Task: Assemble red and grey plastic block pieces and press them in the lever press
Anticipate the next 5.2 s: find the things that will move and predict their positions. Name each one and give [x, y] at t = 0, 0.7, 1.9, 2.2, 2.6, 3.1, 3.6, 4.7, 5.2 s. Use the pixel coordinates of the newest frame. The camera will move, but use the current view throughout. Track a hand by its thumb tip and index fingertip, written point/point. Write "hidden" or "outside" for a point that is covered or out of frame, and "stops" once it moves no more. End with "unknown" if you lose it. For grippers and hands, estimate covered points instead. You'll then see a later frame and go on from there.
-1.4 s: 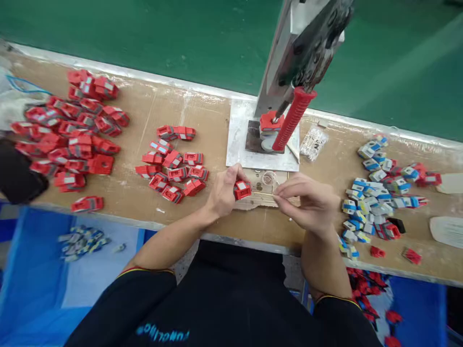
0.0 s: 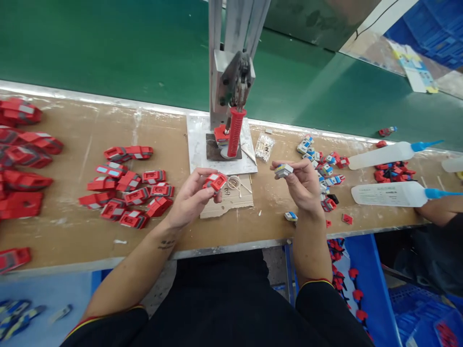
red plastic block: [215, 181] [219, 184] [197, 202] [196, 201] [194, 208] [220, 196] [221, 195] [210, 160] [210, 156]
grey block with blue and yellow markings: [283, 171] [236, 190] [214, 204] [214, 204] [208, 217] [228, 210] [225, 213] hidden hidden
red-handled press lever: [235, 133] [235, 133] [235, 133] [235, 133] [235, 133] [235, 133] [235, 133] [262, 138] hidden
left hand: [215, 188]/[215, 175] [217, 187]/[227, 176] [213, 172]/[212, 203] [208, 171]/[209, 202] [199, 174]/[210, 196] [228, 230]/[227, 189] [231, 227]/[227, 187] [216, 172]/[217, 159] [216, 170]/[213, 159]
right hand: [285, 173]/[286, 170] [235, 194]/[235, 185] [219, 220]/[206, 216] [219, 212]/[208, 216] [210, 231]/[200, 198] [226, 235]/[232, 183] [229, 226]/[228, 188] [306, 194]/[256, 161] [298, 83]/[283, 60]

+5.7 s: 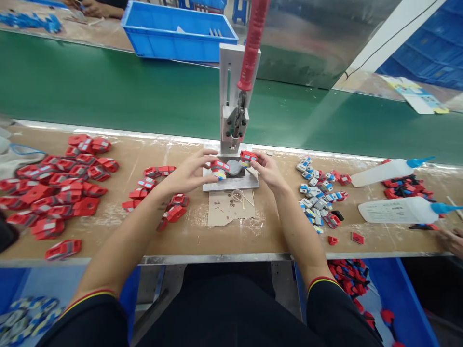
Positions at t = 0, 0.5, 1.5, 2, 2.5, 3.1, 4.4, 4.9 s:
red plastic block: [220, 167] [206, 161] [229, 156] stops
grey block with blue and yellow markings: [220, 175] [208, 168] [232, 165] [231, 165] [229, 165] stops
red and grey block assembly: [248, 158] [273, 135] [297, 140] [325, 147] stops
red-handled press lever: [253, 40] [253, 40] [260, 106] [241, 163] [239, 148] [235, 154] stops
left hand: [220, 180]/[222, 165] [213, 169]/[203, 153] [233, 165]/[231, 151] [234, 164]/[232, 151] [230, 153]/[231, 153] [182, 187]/[188, 179] [234, 205]/[231, 194] [235, 208]/[232, 196]
right hand: [246, 162]/[246, 155] [274, 137]/[270, 128] [234, 116]/[229, 88] [244, 161]/[229, 154] [202, 160]/[210, 168] [250, 180]/[260, 190] [245, 191]/[251, 194] [240, 194]/[244, 196]

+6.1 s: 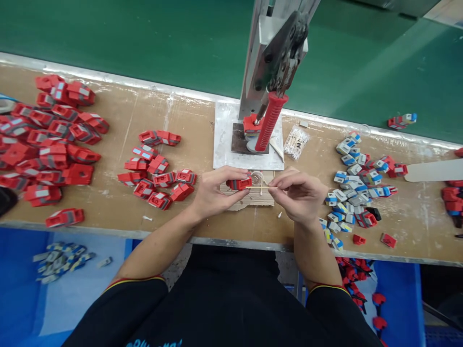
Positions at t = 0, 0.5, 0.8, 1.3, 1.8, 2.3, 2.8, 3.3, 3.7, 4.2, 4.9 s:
red plastic block: [239, 182] [239, 182] [239, 182] [236, 178] [229, 169] [237, 184] [240, 187] [239, 186] [241, 192] [246, 179] [268, 207]
grey block with blue and yellow markings: hidden hidden hidden hidden hidden [290, 183] [255, 189] [259, 186] [254, 192] [258, 189] [270, 221]
thin wooden applicator stick: [260, 187] [258, 186] [262, 185] [262, 176] hidden hidden hidden hidden hidden hidden hidden
left hand: [250, 190]/[250, 180] [250, 190]/[251, 180] [249, 189]/[250, 181] [245, 184]/[244, 174] [238, 176]/[232, 164] [239, 199]/[237, 172] [235, 189]/[252, 174] [249, 198]/[239, 185] [244, 197]/[245, 201] [246, 201]/[236, 176] [264, 222]/[266, 202]
right hand: [267, 187]/[276, 193] [263, 186]/[269, 192] [267, 184]/[272, 191] [269, 180]/[271, 179] [337, 179]/[332, 169] [285, 202]/[292, 170] [252, 198]/[256, 179] [251, 199]/[260, 176] [246, 203]/[251, 185] [247, 200]/[266, 186] [299, 201]/[261, 202]

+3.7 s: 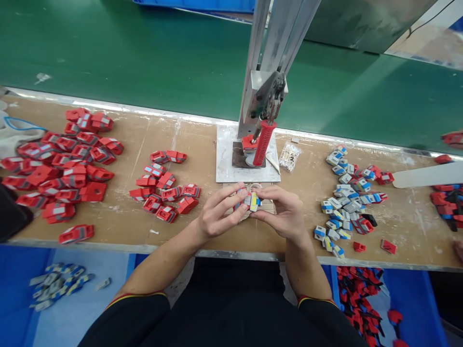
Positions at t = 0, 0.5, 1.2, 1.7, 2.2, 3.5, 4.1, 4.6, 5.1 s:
red plastic block: [249, 144] [249, 144] [249, 144] [249, 144] [249, 144] [249, 144] [256, 143] [343, 179] [320, 115]
grey block with blue and yellow markings: [249, 153] [249, 153] [249, 153] [249, 153] [249, 153] [249, 153] [255, 154] [344, 195] [330, 116]
red plastic block: [242, 202] [247, 189] [267, 213] [269, 211] [272, 226] [233, 161] [235, 159] [220, 160] [198, 172]
grey block with blue and yellow markings: [254, 201] [257, 198] [270, 226] [272, 224] [275, 244] hidden hidden [222, 175] [205, 183]
red-handled press lever: [263, 144] [263, 144] [263, 144] [263, 144] [263, 144] outside outside stops
left hand: [245, 207]/[246, 210] [248, 209]/[238, 186] [265, 229]/[265, 209] [266, 229]/[268, 205] [277, 259]/[270, 220] [231, 176]/[238, 167] [232, 174]/[233, 163] [224, 181]/[219, 153] [206, 186]/[192, 168]
right hand: [247, 212]/[251, 195] [248, 209]/[264, 194] [293, 206]/[260, 210] [289, 199]/[263, 210] [305, 222]/[266, 224] unknown

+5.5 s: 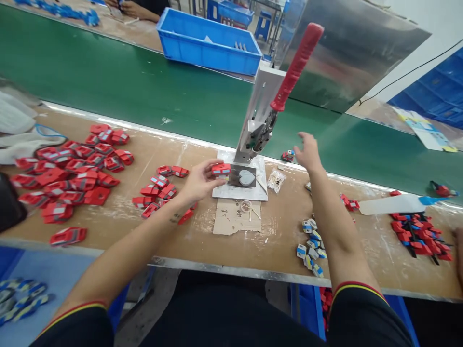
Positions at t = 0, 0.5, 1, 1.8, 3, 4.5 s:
red plastic block: [221, 170] [248, 164] [246, 165] [247, 165] [244, 165] [250, 162]
grey block with blue and yellow markings: [223, 177] [248, 174] [246, 175] [247, 175] [243, 174] hidden
red-handled press lever: [297, 67] [302, 80] [271, 172] [265, 174] [253, 167] [254, 168]
left hand: [227, 182]/[223, 164] [246, 175]/[249, 160] stops
right hand: [293, 147]/[293, 136] [276, 92]/[292, 59] [258, 176]/[258, 162] [258, 176]/[270, 170] [242, 174]/[245, 174] [265, 189]/[269, 185]

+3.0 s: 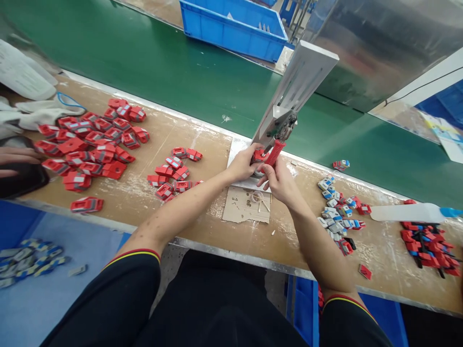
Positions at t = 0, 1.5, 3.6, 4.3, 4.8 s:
red plastic block: hidden hidden [237, 174] [245, 186] [250, 195]
thin wooden applicator stick: hidden hidden hidden [286, 191] [264, 189]
left hand: [259, 165]/[265, 151] [262, 164]/[268, 153] [242, 187]/[239, 173] [249, 193]/[248, 182] [256, 202]/[256, 190]
right hand: [260, 163]/[262, 164] [283, 180]/[285, 178] [258, 198]/[259, 200] [282, 189]/[286, 194] [271, 190]/[275, 195]

